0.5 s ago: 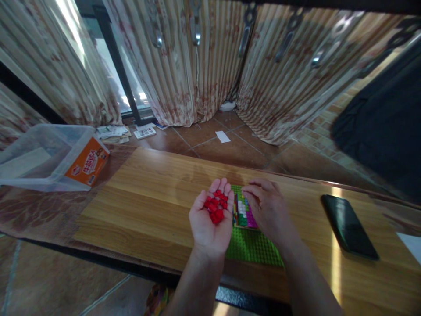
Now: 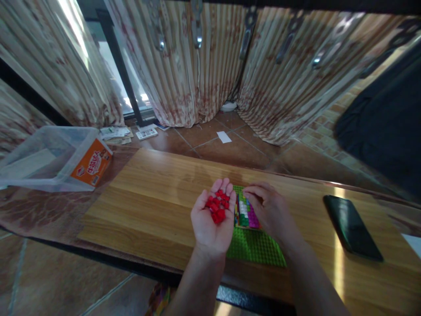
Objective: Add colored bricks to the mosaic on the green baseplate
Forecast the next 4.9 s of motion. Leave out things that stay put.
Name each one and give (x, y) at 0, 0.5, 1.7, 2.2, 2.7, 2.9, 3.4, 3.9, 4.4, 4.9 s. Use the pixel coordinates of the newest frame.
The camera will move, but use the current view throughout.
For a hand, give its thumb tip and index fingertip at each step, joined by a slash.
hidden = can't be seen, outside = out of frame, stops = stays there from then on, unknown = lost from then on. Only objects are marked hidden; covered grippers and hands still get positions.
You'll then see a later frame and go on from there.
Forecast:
small pink brick: hidden hidden hidden (249, 193) (254, 189) (241, 191) (239, 190) (241, 191) (241, 191) hidden
left hand: (207, 191)/(218, 182) (213, 190)/(227, 183) (223, 192)/(236, 186) (216, 193)/(223, 187) (216, 194)/(222, 190) (216, 194)/(222, 190) (216, 194)/(221, 191) (216, 194)/(221, 191) (216, 194)/(222, 191) (215, 190)/(226, 184)
right hand: (246, 193)/(241, 193) (248, 199)/(241, 194) (226, 208)/(220, 210) (255, 195)/(251, 193) (258, 191)/(251, 189) (246, 193)/(238, 193) (244, 193)/(238, 193) (244, 193)/(239, 192) (245, 193)/(238, 191) (250, 193)/(243, 187)

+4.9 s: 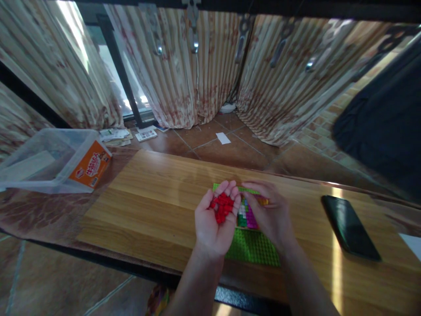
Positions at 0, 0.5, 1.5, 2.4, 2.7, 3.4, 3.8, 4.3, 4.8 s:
small red brick: hidden (229, 198) (241, 196) stops
small red brick: hidden hidden hidden hidden hidden (241, 198) (256, 196) (250, 196) (248, 197)
right hand: (248, 194)/(241, 188) (232, 202)/(227, 197) (246, 198)/(240, 195) (244, 197)/(240, 197) (248, 200)/(240, 196) (248, 200)/(243, 197) (260, 197)/(253, 192) (257, 198)/(250, 196) (251, 198)/(250, 196)

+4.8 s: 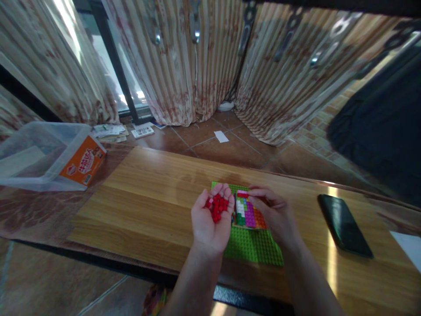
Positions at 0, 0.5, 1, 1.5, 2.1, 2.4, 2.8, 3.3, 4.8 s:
handful of red bricks: (217, 206) (220, 206) (225, 205) (226, 206) (224, 204) (224, 203) (218, 204) stops
small red brick: hidden hidden hidden hidden hidden (223, 209) (270, 193) (262, 194) (254, 196)
left hand: (208, 191)/(218, 188) (210, 190)/(221, 187) (211, 186)/(229, 181) (213, 187)/(231, 181) (214, 189)/(231, 183) (217, 190)/(232, 184) (209, 189)/(219, 185) stops
right hand: (250, 196)/(249, 195) (246, 196)/(247, 191) (246, 204)/(240, 198) (243, 204)/(238, 203) (226, 222)/(219, 219) (228, 213)/(220, 211) (270, 193)/(269, 188) (263, 196)/(261, 188) (258, 194)/(254, 190)

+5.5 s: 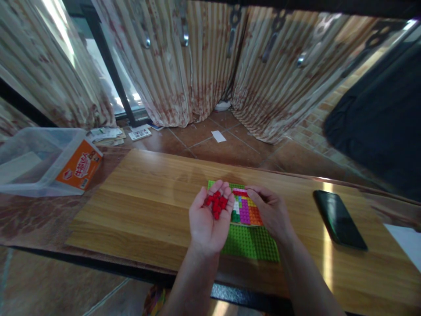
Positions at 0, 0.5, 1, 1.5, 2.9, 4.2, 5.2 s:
handful of red bricks: (216, 205) (222, 202) (229, 210) (226, 206) (218, 203) (227, 203) (220, 203)
small red brick: hidden hidden (227, 202) (258, 190) (251, 194) hidden (249, 194)
small red brick: hidden hidden hidden hidden hidden (237, 200) (259, 194)
left hand: (206, 188)/(218, 185) (206, 186)/(226, 180) (219, 188)/(243, 185) (214, 189)/(229, 183) (206, 188)/(218, 181) (213, 188)/(229, 178) (207, 188)/(220, 180)
right hand: (247, 191)/(244, 190) (231, 215)/(225, 209) (235, 204)/(226, 198) (261, 194)/(256, 188) (253, 195)/(254, 190) (240, 203)/(232, 200) (264, 196)/(255, 194)

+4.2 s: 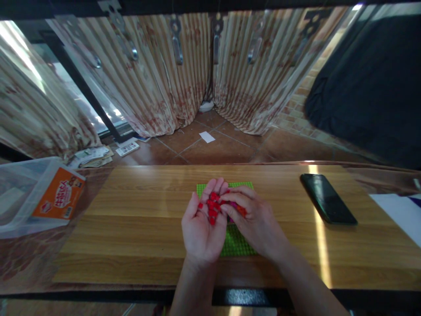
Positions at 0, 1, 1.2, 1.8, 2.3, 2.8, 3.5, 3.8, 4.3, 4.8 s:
handful of red bricks: (213, 207) (207, 207) (207, 208) (207, 207) (208, 208) (216, 208) (223, 213) (221, 213) stops
small red brick: (221, 203) (243, 191) (240, 192) stops
small red brick: hidden hidden hidden hidden hidden hidden (227, 201) (234, 193) (227, 200) (226, 199)
left hand: (197, 194)/(212, 181) (192, 195)/(203, 185) (192, 196)/(203, 185) (191, 195)/(203, 185) (192, 195)/(204, 186) (198, 192)/(217, 182) (208, 193)/(226, 184) (212, 193)/(227, 189) (224, 197)/(229, 195) (224, 198)/(226, 196)
right hand: (225, 204)/(218, 203) (249, 192)/(241, 192) (245, 193)/(240, 193) (251, 187)/(248, 188) (241, 186)/(237, 187) (245, 188)/(239, 185) (233, 201)/(226, 199) (239, 198)/(233, 195) (234, 203)/(227, 200) (233, 204)/(224, 196)

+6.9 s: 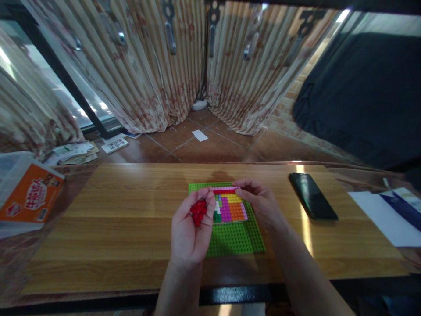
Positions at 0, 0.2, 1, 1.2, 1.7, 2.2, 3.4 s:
handful of red bricks: (199, 212) (200, 211) (207, 208) (205, 208) (201, 209) (195, 213) (195, 214)
small red brick: hidden hidden hidden (213, 208) (229, 196) (241, 192) (239, 190)
left hand: (196, 195)/(201, 192) (197, 195)/(201, 192) (184, 190)/(207, 181) (181, 190)/(206, 180) (180, 192)/(200, 183) (186, 197)/(195, 194) (189, 197)/(195, 195)
right hand: (237, 191)/(237, 186) (236, 191)/(237, 186) (223, 210)/(216, 206) (216, 211)/(211, 208) (233, 198)/(230, 198) (243, 193)/(239, 193) (239, 190)/(239, 189)

